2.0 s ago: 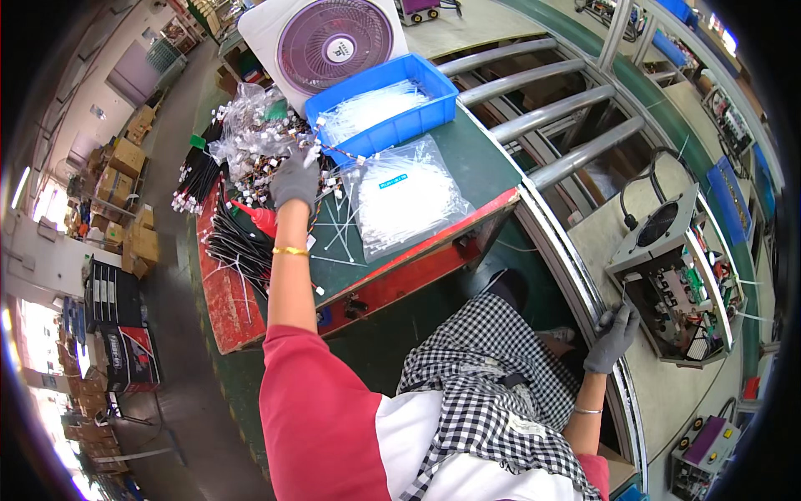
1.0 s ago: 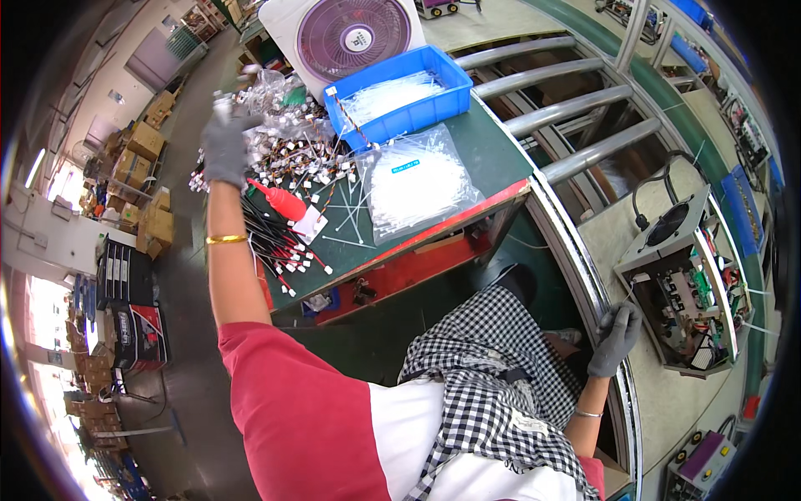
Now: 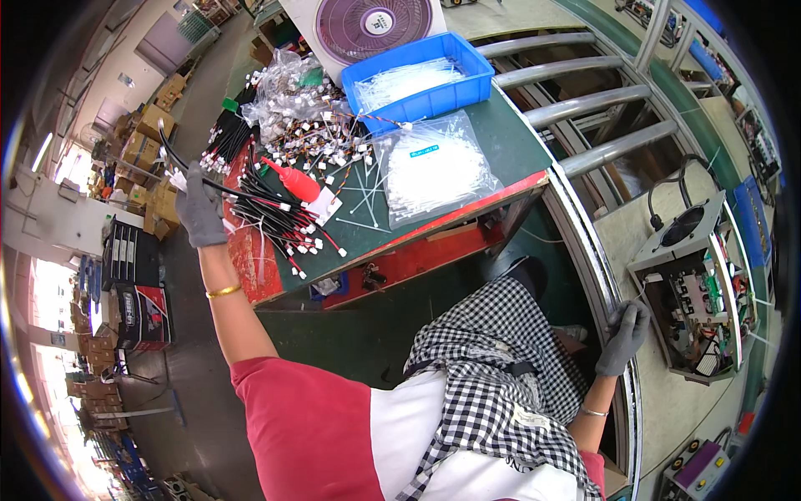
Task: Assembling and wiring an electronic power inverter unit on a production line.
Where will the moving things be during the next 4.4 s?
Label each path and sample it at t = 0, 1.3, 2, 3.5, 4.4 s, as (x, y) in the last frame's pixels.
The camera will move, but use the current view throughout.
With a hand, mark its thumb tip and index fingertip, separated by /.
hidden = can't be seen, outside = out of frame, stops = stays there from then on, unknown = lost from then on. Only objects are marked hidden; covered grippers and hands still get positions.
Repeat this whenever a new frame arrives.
bunch of white zip ties: (182, 184) (703, 264) (705, 265) (704, 259) (642, 312)
black sleeved cable with red leads: (206, 183) (718, 428) (727, 417) (680, 349) (677, 300)
multicoloured wire harness with white plugs: hidden (715, 260) (717, 262) (716, 258) (656, 307)
left hand: (194, 165)/(208, 174) (713, 271)/(721, 258) (698, 275)/(720, 261) (698, 265)/(720, 253) (643, 314)/(660, 302)
right hand: (634, 306)/(628, 304) (724, 350)/(724, 356) (721, 345)/(725, 340) (652, 364)/(652, 356) (646, 328)/(669, 310)

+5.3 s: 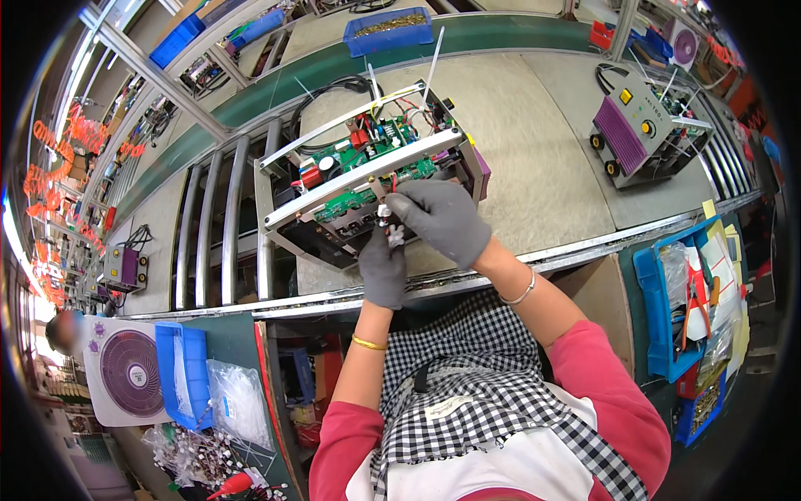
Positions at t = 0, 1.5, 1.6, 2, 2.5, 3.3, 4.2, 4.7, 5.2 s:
bunch of white zip ties: (396, 235) (423, 236) (425, 233) hidden hidden hidden hidden (375, 260) (368, 256)
multicoloured wire harness with white plugs: (387, 219) (460, 216) (461, 212) (481, 170) (469, 174) (450, 182) (396, 192) (409, 213) (402, 212)
left hand: (398, 235)/(387, 218) (450, 226)/(445, 203) (452, 225)/(444, 198) (428, 224)/(429, 173) (421, 216)/(434, 179) (422, 223)/(427, 185) (400, 224)/(404, 180) (392, 254)/(401, 243) (392, 253)/(399, 245)
right hand: (393, 201)/(401, 204) (464, 230)/(460, 208) (465, 224)/(460, 204) (439, 176)/(435, 163) (437, 187)/(421, 168) (427, 189)/(407, 171) (409, 205)/(400, 186) (402, 235)/(412, 245) (400, 243)/(398, 238)

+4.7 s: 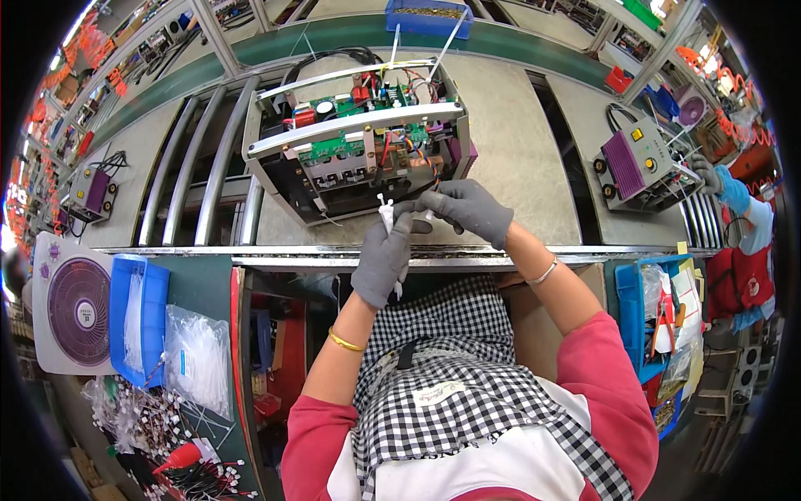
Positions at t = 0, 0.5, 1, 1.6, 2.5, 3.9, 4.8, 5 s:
bunch of white zip ties: (388, 219) (381, 214) (382, 205) (390, 195) (369, 170) (363, 171) (386, 98) (366, 90)
multicoloured wire harness with white plugs: (436, 179) (430, 176) (418, 160) (420, 154) (406, 145) (419, 137) hidden hidden
white zip tie: hidden hidden hidden hidden hidden (452, 68) (403, 88) (404, 95)
left hand: (409, 216)/(416, 209) (410, 214)/(414, 210) (398, 200)/(393, 188) (396, 199)/(390, 178) (389, 166)/(366, 135) (387, 160)/(391, 154) (390, 103)/(384, 88) (399, 89)/(395, 96)
right hand: (424, 199)/(426, 213) (420, 207)/(414, 203) (411, 173)/(415, 166) (403, 170)/(410, 161) (415, 152)/(417, 157) (480, 32)/(473, 41) (412, 97)/(407, 93) (423, 107)/(415, 93)

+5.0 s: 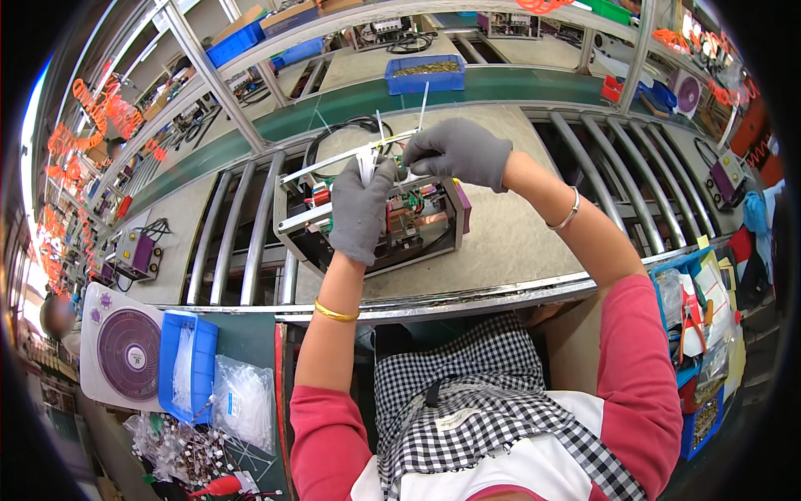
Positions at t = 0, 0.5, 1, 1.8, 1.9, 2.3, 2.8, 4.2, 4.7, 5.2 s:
bunch of white zip ties: (367, 167) (379, 166) (375, 164) (385, 188) (386, 187) (385, 200) (371, 251) (349, 223) (335, 217) (342, 231)
white zip tie: (403, 163) (413, 155) (406, 160) (403, 194) (405, 199) (399, 202) (408, 217) stops
white zip tie: hidden hidden hidden hidden hidden hidden (404, 266) (415, 236) (401, 225) (385, 233)
left hand: (393, 162)/(393, 166) (406, 173)/(404, 174) (406, 173)/(401, 166) (400, 192)/(391, 170) (401, 194)/(392, 171) (394, 204)/(390, 175) (388, 244)/(360, 221) (370, 218)/(376, 216) (355, 210)/(365, 209) (359, 218)/(366, 220)
right hand: (417, 172)/(409, 161) (419, 168)/(412, 157) (416, 174)/(410, 160) (423, 199)/(422, 200) (424, 209)/(423, 207) (409, 219)/(409, 205) (431, 270)/(431, 266) (438, 255)/(433, 256) (410, 228)/(405, 232) (394, 232)/(398, 226)

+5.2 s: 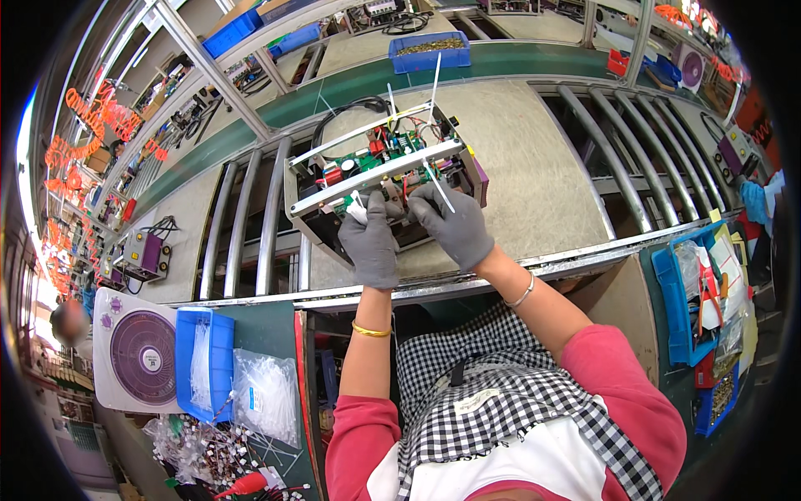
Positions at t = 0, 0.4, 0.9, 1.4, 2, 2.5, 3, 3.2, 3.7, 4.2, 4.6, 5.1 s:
bunch of white zip ties: (358, 210) (363, 228) (372, 211) (372, 216) (386, 222) (385, 216) (401, 210) (404, 206) (414, 205) (404, 213) (412, 213) (415, 210)
white zip tie: (403, 210) (402, 211) (410, 209) (404, 208) (395, 211) (407, 198) (423, 196) (439, 194) (448, 196) (424, 194) (447, 210) (447, 210)
left hand: (376, 196)/(383, 198) (383, 211)/(388, 207) (394, 204)/(398, 209) (397, 210)/(402, 213) (400, 217)/(396, 219) (409, 203)/(412, 208) (420, 200)/(422, 210) (426, 196)/(421, 199) (434, 200)/(433, 203) (426, 208)/(425, 208) (428, 206)/(430, 211) (432, 203)/(430, 209)
right hand: (413, 208)/(416, 203) (413, 202)/(412, 200) (423, 215)/(421, 205) (415, 213)/(418, 207) (411, 235)/(413, 226) (433, 201)/(431, 196) (444, 199)/(442, 196) (453, 194)/(453, 192) (464, 190)/(457, 202) (429, 203)/(419, 212) (444, 179)/(433, 147) (433, 173)/(431, 144)

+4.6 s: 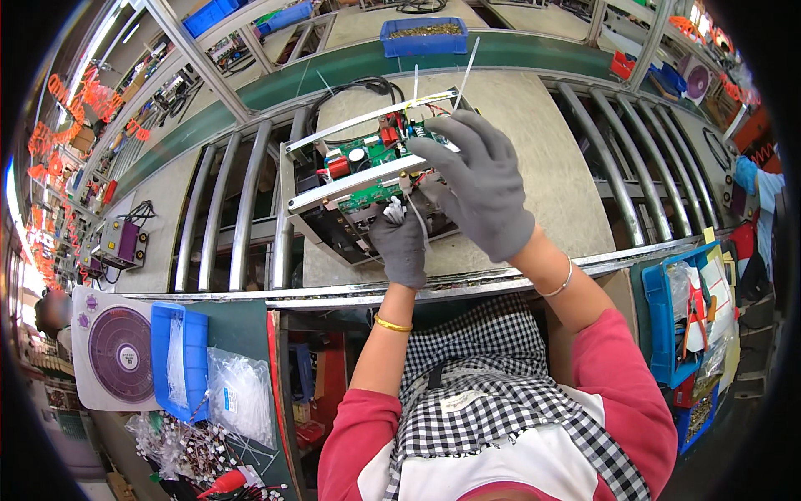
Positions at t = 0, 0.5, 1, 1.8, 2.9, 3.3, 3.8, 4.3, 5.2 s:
bunch of white zip ties: (394, 212) (398, 209) (395, 243) (424, 264) (369, 285) (390, 249) (404, 238) (410, 237) (415, 230)
white zip tie: hidden hidden hidden hidden (414, 310) (458, 231) (450, 204) (453, 206) (470, 206)
left hand: (412, 205)/(414, 211) (417, 202)/(414, 208) (409, 233)/(415, 254) (441, 274)/(448, 273) (386, 278)/(386, 263) (407, 242)/(414, 246) (423, 226)/(432, 240) (432, 226)/(437, 241) (433, 228)/(434, 227)
right hand: (432, 184)/(422, 148) (421, 175)/(421, 143) (460, 228)/(457, 210) (438, 256)/(429, 238) (431, 320)/(423, 304) (495, 222)/(490, 215) (476, 204)/(477, 194) (472, 204)/(471, 197) (449, 212)/(449, 199)

